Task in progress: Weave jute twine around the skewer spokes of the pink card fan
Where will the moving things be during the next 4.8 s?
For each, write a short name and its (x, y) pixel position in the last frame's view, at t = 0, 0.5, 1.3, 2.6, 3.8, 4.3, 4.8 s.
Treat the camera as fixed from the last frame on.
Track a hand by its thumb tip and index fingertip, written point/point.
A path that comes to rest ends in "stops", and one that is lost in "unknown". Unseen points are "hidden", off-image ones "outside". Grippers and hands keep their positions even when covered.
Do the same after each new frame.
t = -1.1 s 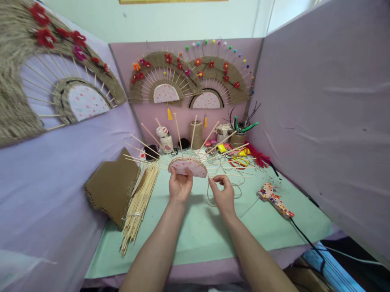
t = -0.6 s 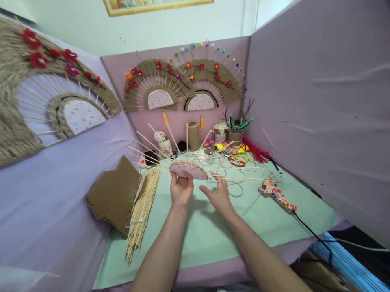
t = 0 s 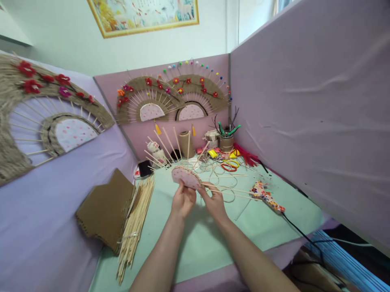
pink card fan with skewer spokes: (186, 177) (187, 170) (177, 171) (173, 170) (179, 171) (186, 172) (188, 174)
jute twine strand: (226, 193) (225, 189) (238, 183) (219, 187) (211, 179) stops
left hand: (183, 179)/(186, 176) (198, 175)/(197, 173) (187, 174)/(184, 170) (180, 172)/(182, 170) (181, 173)/(186, 172) (187, 175)/(195, 175) (188, 175)/(195, 174)
right hand: (199, 187)/(197, 184) (203, 182)/(204, 183) (243, 173)/(242, 171) (222, 196)/(222, 195) (208, 182)/(209, 186) (218, 174)/(220, 175) (220, 175)/(221, 177)

